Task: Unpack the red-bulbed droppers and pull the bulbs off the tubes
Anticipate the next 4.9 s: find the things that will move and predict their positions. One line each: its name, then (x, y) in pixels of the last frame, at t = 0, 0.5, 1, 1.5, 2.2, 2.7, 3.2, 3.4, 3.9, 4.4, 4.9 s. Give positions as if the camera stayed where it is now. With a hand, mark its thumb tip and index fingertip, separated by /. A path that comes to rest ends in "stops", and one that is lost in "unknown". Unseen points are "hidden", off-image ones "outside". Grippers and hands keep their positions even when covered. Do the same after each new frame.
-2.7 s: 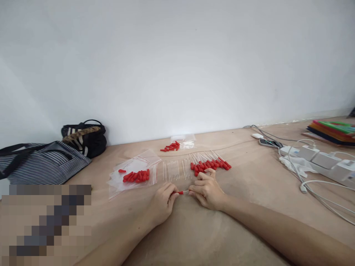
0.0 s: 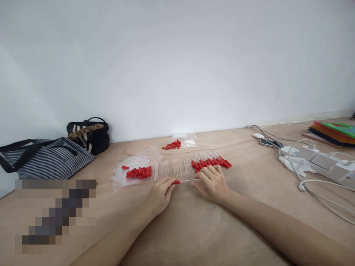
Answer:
red-bulbed dropper: (180, 182) (183, 186) (182, 187) (168, 181) (133, 171) hidden hidden hidden hidden hidden hidden
red-bulbed dropper: hidden hidden hidden hidden hidden hidden hidden hidden (193, 171) (184, 179) (186, 180)
left hand: (175, 184)/(180, 183) (180, 186)/(178, 192) (179, 186)/(178, 194) (169, 181)/(172, 181) (140, 170)/(138, 170) (139, 168)/(137, 169) (143, 170)/(142, 170) (143, 170)/(141, 170) (158, 173)/(158, 169) (177, 181)/(179, 178) (176, 183)/(181, 182)
right hand: (191, 181)/(195, 178) (188, 185)/(190, 187) (188, 186)/(189, 189) (200, 174)/(194, 172) (181, 166)/(181, 167) (197, 166)/(202, 167) (201, 164)/(205, 169) (199, 167)/(204, 170) (199, 171)/(200, 173) (191, 179)/(192, 182) (186, 182)/(183, 180)

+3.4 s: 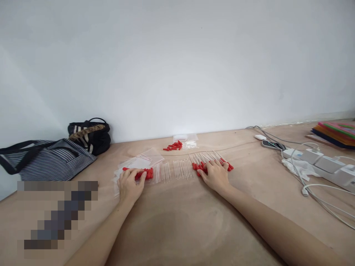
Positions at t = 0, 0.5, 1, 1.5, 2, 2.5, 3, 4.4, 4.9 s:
red-bulbed dropper: hidden (195, 175) (186, 183) (188, 184) (186, 187) (187, 187) (202, 166) hidden (234, 158)
red-bulbed dropper: hidden hidden hidden hidden hidden hidden hidden (220, 159) (188, 187)
left hand: (144, 172)/(143, 172) (159, 176)/(160, 171) (179, 184)/(181, 181) (178, 186)/(183, 185) (176, 187)/(179, 192) (174, 186)/(177, 191) (163, 172)/(169, 166) (169, 186)/(172, 188) (180, 188)/(183, 187)
right hand: (200, 169)/(205, 172) (201, 174)/(201, 176) (193, 182)/(193, 185) (188, 185)/(185, 183) (190, 187)/(189, 189) (193, 186)/(191, 188) (205, 166)/(203, 165) (218, 159)/(218, 161) (193, 187)/(188, 186)

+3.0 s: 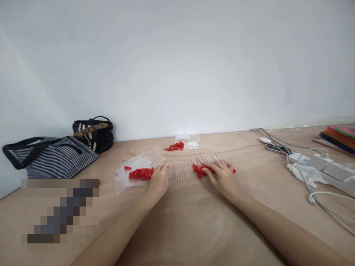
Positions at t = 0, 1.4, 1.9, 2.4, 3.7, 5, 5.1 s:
red-bulbed dropper: (204, 168) hidden (237, 161) stops
red-bulbed dropper: hidden (222, 161) (189, 189) (189, 189) (206, 168) hidden hidden
left hand: (165, 172)/(171, 167) (170, 186)/(173, 189) (181, 190)/(184, 188) (185, 190)/(184, 191) (167, 177)/(172, 172) (180, 192)/(182, 194) (180, 192)/(182, 194)
right hand: (207, 168)/(206, 167) (221, 161)/(220, 163) (194, 189)/(189, 187) (190, 191)/(187, 187) (210, 169)/(207, 167) (234, 166)/(234, 171) (233, 162)/(233, 166)

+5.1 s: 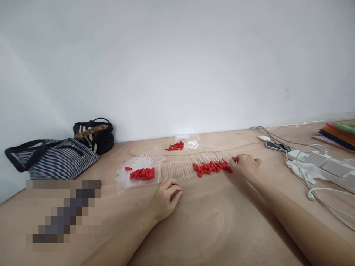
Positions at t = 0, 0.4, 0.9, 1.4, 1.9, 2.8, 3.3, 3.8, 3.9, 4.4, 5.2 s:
red-bulbed dropper: hidden (193, 189) (190, 192) (212, 163) (235, 160) hidden hidden hidden hidden hidden hidden
red-bulbed dropper: hidden hidden hidden hidden hidden (226, 165) (196, 184) (190, 190) (191, 191) (202, 175) (225, 163)
left hand: (180, 191)/(182, 193) (184, 192)/(186, 183) (183, 190)/(183, 195) (170, 180)/(175, 176) (169, 168)/(171, 166) (177, 187)/(180, 190) (183, 189)/(186, 182) (188, 190)/(187, 192) (187, 190)/(186, 194) (173, 183)/(179, 181) (169, 167)/(171, 163)
right hand: (233, 160)/(233, 165) (197, 186)/(195, 187) (195, 189)/(194, 191) (216, 164)/(213, 163) (232, 159)/(234, 164) (228, 165)/(229, 169) (203, 183)/(200, 184) (192, 189)/(190, 190) (192, 190)/(191, 191) (206, 175)/(204, 175) (220, 162)/(222, 163)

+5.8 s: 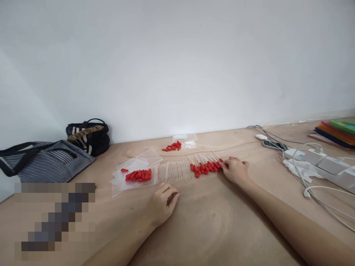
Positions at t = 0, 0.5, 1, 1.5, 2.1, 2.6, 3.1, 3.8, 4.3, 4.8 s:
red-bulbed dropper: (221, 162) (198, 177) (193, 191) (191, 196) (225, 158) hidden hidden hidden hidden hidden
red-bulbed dropper: hidden hidden hidden hidden hidden hidden (220, 162) (189, 189) (190, 192) (192, 193)
left hand: (177, 194)/(178, 197) (179, 190)/(182, 180) (183, 191)/(184, 194) (182, 193)/(182, 199) (167, 175)/(169, 178) (168, 168)/(169, 168) (176, 185)/(178, 183) (182, 189)/(183, 191) (183, 191)/(183, 196) (179, 190)/(181, 196)
right hand: (221, 163)/(223, 170) (207, 174)/(205, 178) (192, 192)/(190, 188) (195, 195)/(194, 198) (223, 157)/(222, 159) (224, 158)/(227, 160) (217, 163)/(219, 168) (194, 189)/(193, 189) (192, 193)/(191, 193) (198, 190)/(195, 192)

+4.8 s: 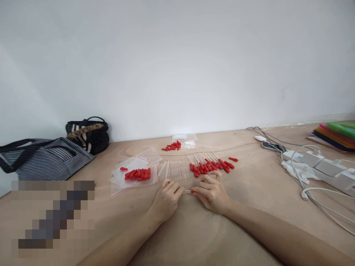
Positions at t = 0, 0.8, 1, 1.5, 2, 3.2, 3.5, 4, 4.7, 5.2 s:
red-bulbed dropper: (191, 192) (235, 160) (234, 160) hidden hidden hidden hidden hidden hidden hidden
red-bulbed dropper: hidden hidden hidden (225, 163) (194, 185) (198, 175) (189, 185) (190, 192) (214, 160) (230, 160)
left hand: (179, 189)/(180, 195) (168, 166)/(169, 162) (167, 166)/(168, 163) (176, 184)/(174, 186) (181, 191)/(183, 185) (179, 186)/(183, 176) (181, 187)/(182, 189) (182, 191)/(181, 197) (166, 177)/(169, 180) (169, 166)/(171, 164)
right hand: (197, 189)/(194, 191) (231, 159)/(232, 162) (229, 158)/(231, 163) (222, 160)/(225, 165) (197, 184)/(199, 185) (205, 173)/(202, 175) (193, 187)/(190, 181) (193, 190)/(192, 192) (215, 162)/(213, 163) (225, 158)/(227, 161)

